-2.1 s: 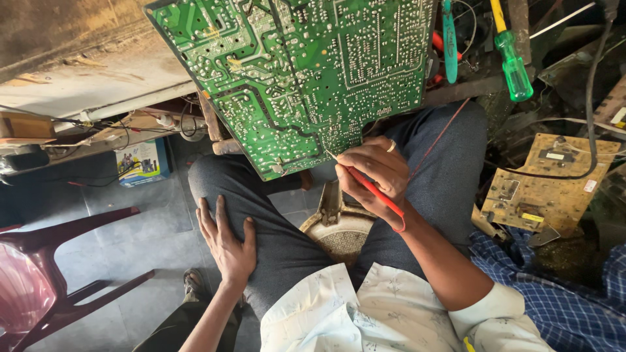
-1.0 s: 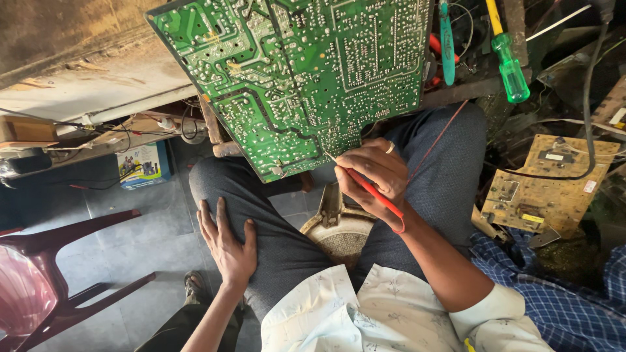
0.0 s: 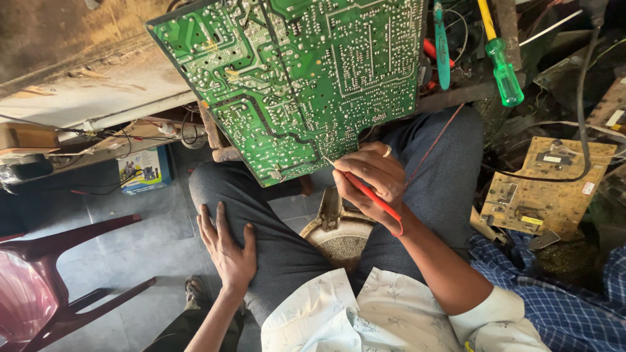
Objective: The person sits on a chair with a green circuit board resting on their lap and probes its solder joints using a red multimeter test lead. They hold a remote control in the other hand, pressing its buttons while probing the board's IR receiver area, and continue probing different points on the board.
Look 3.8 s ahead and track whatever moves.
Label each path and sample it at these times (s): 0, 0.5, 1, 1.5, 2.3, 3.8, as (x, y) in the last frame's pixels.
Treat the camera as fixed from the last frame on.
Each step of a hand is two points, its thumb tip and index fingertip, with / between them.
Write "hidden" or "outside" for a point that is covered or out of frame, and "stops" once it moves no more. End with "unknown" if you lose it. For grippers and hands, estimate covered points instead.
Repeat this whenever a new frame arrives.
left hand: (248, 226)/(219, 203) (248, 225)/(220, 203) (248, 226)/(220, 204) (249, 226)/(219, 204) (248, 224)/(219, 203) (442, 96)/(447, 74)
right hand: (334, 170)/(339, 164) (335, 170)/(338, 164) (336, 171)/(340, 165) (339, 174)/(341, 164) (337, 167)/(342, 161) (337, 183)/(343, 172)

